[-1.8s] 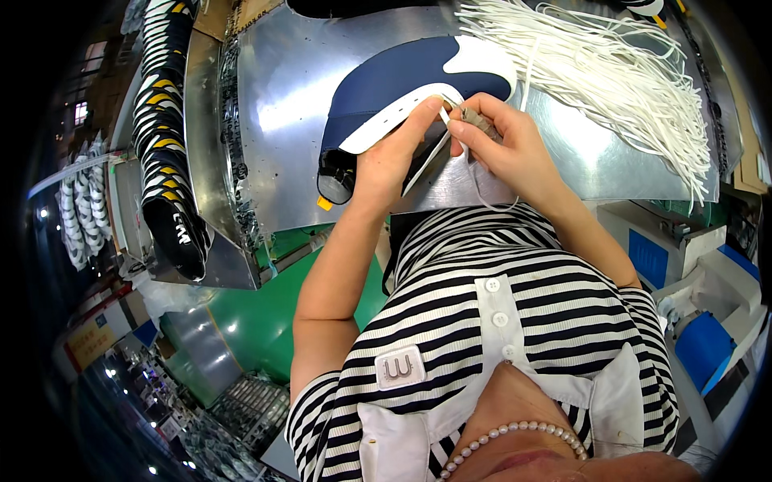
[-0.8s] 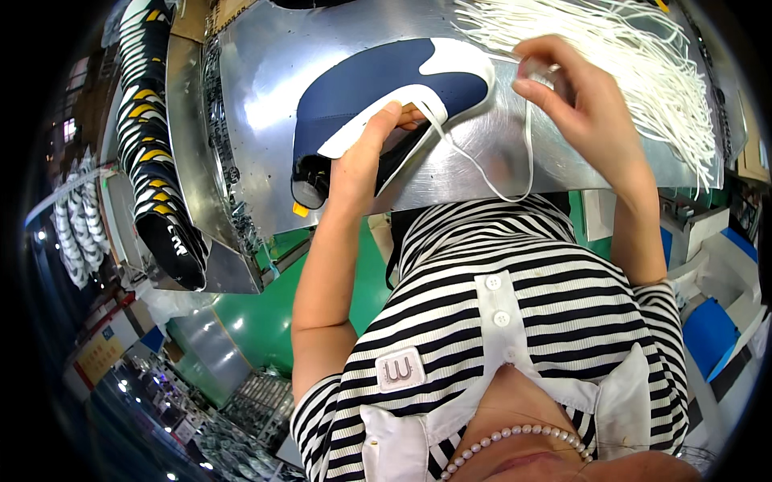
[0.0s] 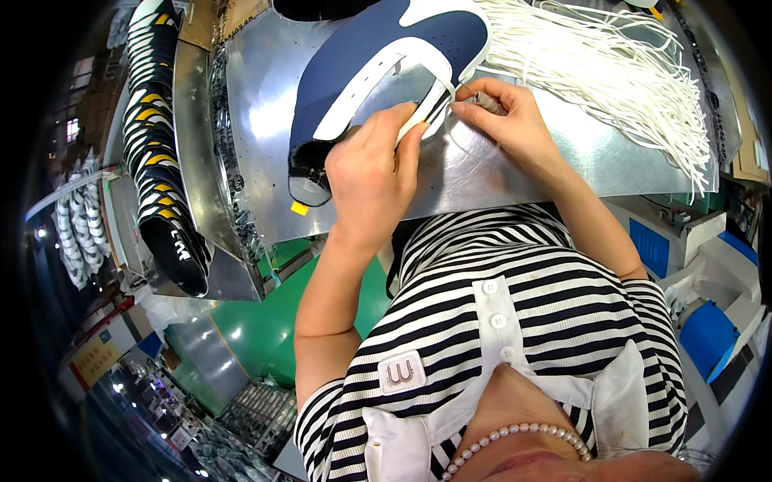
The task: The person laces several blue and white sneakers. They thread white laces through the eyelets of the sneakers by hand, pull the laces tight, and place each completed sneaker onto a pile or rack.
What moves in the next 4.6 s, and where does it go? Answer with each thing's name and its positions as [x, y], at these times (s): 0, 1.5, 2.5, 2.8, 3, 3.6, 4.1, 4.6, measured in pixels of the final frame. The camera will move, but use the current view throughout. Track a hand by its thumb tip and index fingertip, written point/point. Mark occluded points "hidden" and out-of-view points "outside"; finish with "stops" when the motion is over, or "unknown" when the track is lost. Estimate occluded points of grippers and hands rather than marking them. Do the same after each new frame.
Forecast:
navy and white sneaker upper: [388, 90] [420, 117] [439, 128] [415, 129] [432, 120] [416, 122] [422, 104] [456, 103]
white shoelace: [449, 94] [489, 124] [472, 103] [481, 148] [494, 182] [462, 160] [459, 142] [512, 161]
small lacing hook tool: [485, 101] [504, 93] [479, 133] [528, 144] [553, 65] [523, 86] [534, 91] [556, 95]
left hand: [421, 126]/[414, 112] [460, 135]/[449, 118] [467, 143]/[463, 125] [447, 150]/[457, 135] [453, 166]/[461, 147] [436, 131]/[435, 131] [344, 112]/[340, 107] [439, 151]/[442, 142]
right hand: [454, 111]/[454, 104] [472, 97]/[469, 87] [486, 140]/[491, 126] [523, 141]/[526, 127] [536, 90]/[538, 68] [490, 106]/[505, 80] [508, 99]/[516, 85] [533, 106]/[550, 83]

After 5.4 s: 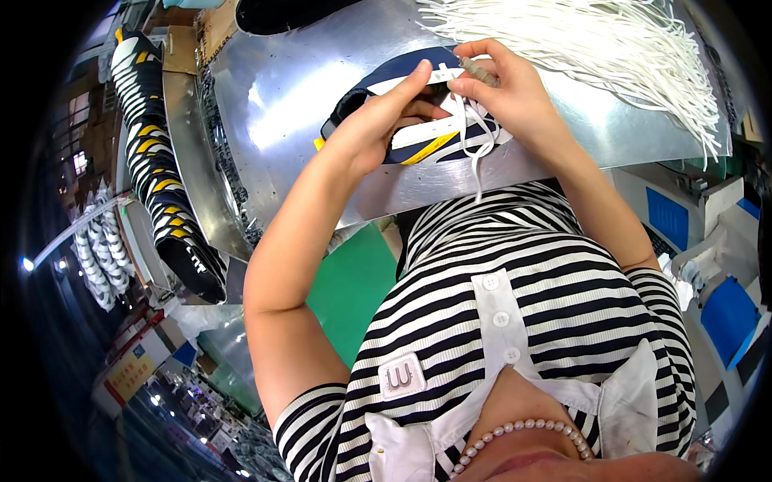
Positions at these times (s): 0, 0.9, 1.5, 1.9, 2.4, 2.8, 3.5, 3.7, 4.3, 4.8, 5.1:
navy and white sneaker upper: [416, 108] [429, 110] [427, 116] [425, 127] [430, 118] [431, 116] [427, 107] [432, 114] [432, 124] [422, 143] [422, 139]
white shoelace: [473, 133] [476, 130] [475, 131] [334, 114] [458, 106] [465, 104] [457, 96] [474, 103] [463, 122] [460, 142] [457, 141]
small lacing hook tool: [478, 72] [463, 99] [443, 66] [449, 56] [456, 46] [459, 77] [462, 132] [504, 143] [491, 43] [453, 97] [466, 122]
left hand: [432, 69]/[441, 101] [448, 106]/[449, 107] [450, 110]/[444, 94] [154, 231]/[141, 180] [443, 153]/[437, 148] [446, 142]/[423, 131] [449, 143]/[437, 132] [455, 150]/[437, 139] [457, 164]/[440, 150] [434, 128]/[405, 105] [434, 130]/[405, 104]
right hand: [452, 84]/[457, 60] [471, 92]/[473, 80] [447, 74]/[450, 60] [452, 62]/[456, 49] [458, 52]/[460, 30] [552, 61]/[542, 48] [467, 136]/[473, 128] [494, 141]/[500, 130] [465, 76]/[453, 65] [428, 112]/[423, 97] [466, 127]/[469, 116]

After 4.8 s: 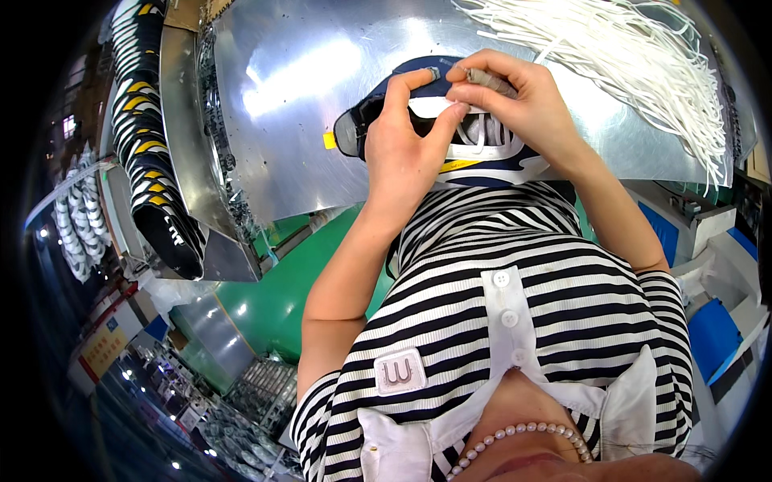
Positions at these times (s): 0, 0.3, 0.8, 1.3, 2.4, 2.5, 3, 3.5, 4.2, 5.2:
navy and white sneaker upper: [444, 123] [444, 119] [446, 111] [454, 110] [416, 38] [446, 41] [443, 30] outside [448, 64] [449, 68]
white shoelace: [485, 128] [484, 126] [482, 114] [492, 116] [454, 42] [491, 59] [500, 48] [560, 28] [505, 71] [502, 73]
small lacing hook tool: [487, 81] [498, 109] [478, 93] [511, 77] [584, 151] [559, 96] [551, 90] [588, 90] [566, 105] [546, 78]
left hand: [458, 110]/[430, 81] [459, 112]/[431, 80] [449, 113]/[435, 75] [454, 127]/[429, 80] [450, 71]/[439, 60] [473, 84]/[464, 72] [485, 86]/[487, 72] [509, 54]/[523, 21] [475, 94]/[470, 80] [487, 97]/[467, 80]
right hand: [459, 91]/[454, 75] [497, 113]/[500, 103] [484, 105]/[486, 84] [517, 87]/[511, 75] [550, 159]/[538, 139] [533, 106]/[525, 92] [512, 92]/[519, 79] [616, 79]/[522, 102] [531, 111]/[518, 97] [515, 83]/[525, 68]

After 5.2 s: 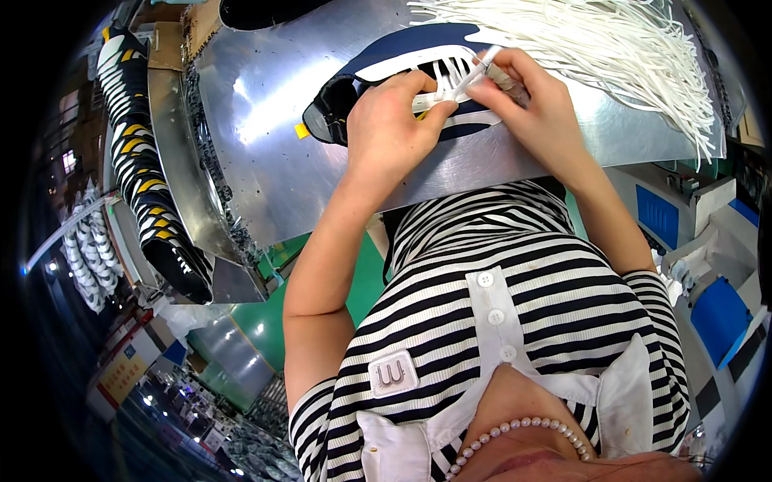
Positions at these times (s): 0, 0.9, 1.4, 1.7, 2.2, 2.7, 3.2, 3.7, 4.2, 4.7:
navy and white sneaker upper: [410, 84] [418, 101] [418, 122] [419, 115] [413, 129] [405, 130] [404, 127] [402, 117] [418, 115] [423, 117]
white shoelace: [458, 82] [454, 100] [458, 140] [454, 136] [449, 130] [454, 135] [453, 136] [437, 135] [457, 117] [448, 110]
small lacing hook tool: [503, 80] [472, 118] [450, 107] [462, 97] [486, 78] [457, 82] [464, 109] [488, 105] [513, 101] [483, 126]
left hand: [451, 107]/[430, 93] [449, 132]/[442, 125] [437, 144]/[442, 139] [444, 148]/[444, 141] [436, 131]/[390, 87] [436, 116]/[401, 94] [432, 121]/[400, 96] [415, 117]/[397, 88] [438, 110]/[414, 75] [440, 116]/[425, 75]
right hand: [472, 90]/[482, 72] [479, 129]/[488, 116] [463, 122]/[457, 107] unknown

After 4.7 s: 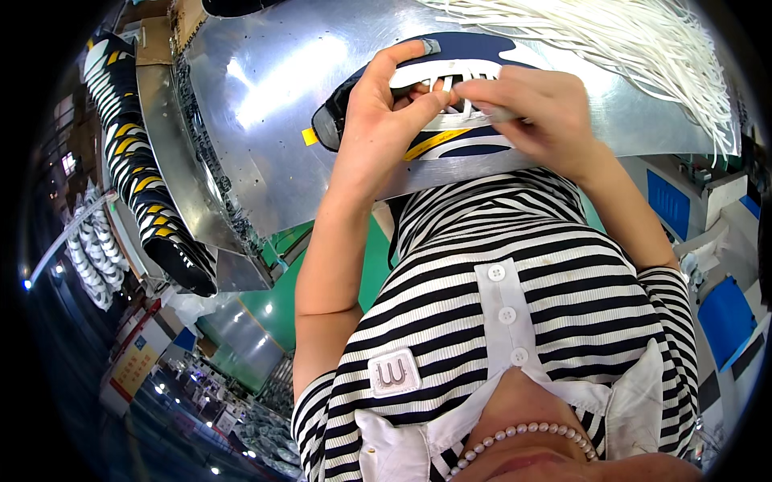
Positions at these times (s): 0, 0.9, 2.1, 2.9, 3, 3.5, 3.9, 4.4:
navy and white sneaker upper: [428, 99] [435, 93] [427, 84] [436, 110] [428, 112] [376, 173] [189, 327] [180, 273]
white shoelace: [456, 92] [474, 91] [463, 68] [481, 104] [477, 102] [255, 271] [193, 340] [188, 317]
small lacing hook tool: [495, 110] [517, 124] [492, 114] [507, 48] [503, 51] [490, 62] [480, 70] [469, 80]
left hand: [447, 98]/[429, 54] [437, 137]/[422, 105] [453, 115]/[432, 97] [456, 159]/[448, 133] [440, 160]/[436, 125] [318, 200]/[334, 147] [169, 276]/[175, 284] [164, 228]/[151, 243]
right hand: [486, 99]/[465, 79] [489, 131]/[487, 129] [488, 120]/[494, 112] [491, 57]/[493, 43] [497, 57]/[494, 42] [439, 52]/[425, 54] [428, 75]/[419, 81] [454, 90]/[452, 80]

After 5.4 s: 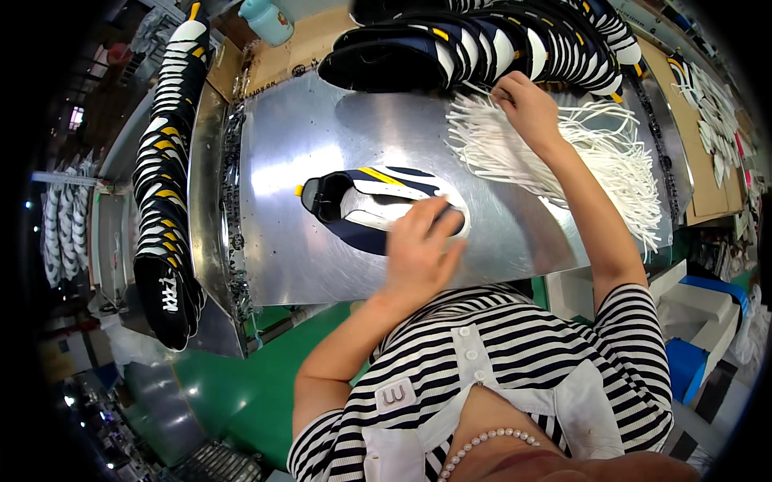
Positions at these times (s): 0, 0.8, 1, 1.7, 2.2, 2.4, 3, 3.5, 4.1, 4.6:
navy and white sneaker upper: [380, 210] [379, 227] [380, 203] [393, 215] [390, 226] [387, 239] [392, 212] [377, 171] [313, 144] [411, 231]
white shoelace: [485, 93] [443, 256] [448, 240] [451, 270] [453, 279] [453, 289] [455, 285] [421, 212] [418, 204] [462, 235]
small lacing hook tool: hidden [456, 202] [456, 205] [458, 219] [456, 215] [461, 203] [471, 173] [444, 195] [460, 197] [475, 198]
left hand: [457, 243]/[456, 216] [398, 183]/[421, 198] [407, 182]/[428, 195] [418, 209]/[420, 198] [429, 225]/[427, 212] [431, 236]/[423, 214] [410, 221]/[403, 212] [412, 213]/[406, 203] [348, 189]/[337, 167] [432, 240]/[425, 224]
right hand: [496, 99]/[498, 95] [439, 199]/[437, 201] [450, 186]/[447, 192] [438, 222]/[441, 217] [456, 215]/[454, 213] [428, 217]/[433, 206] [444, 192]/[453, 177] [424, 203]/[425, 206] [512, 301]/[508, 296] [454, 208]/[449, 203]

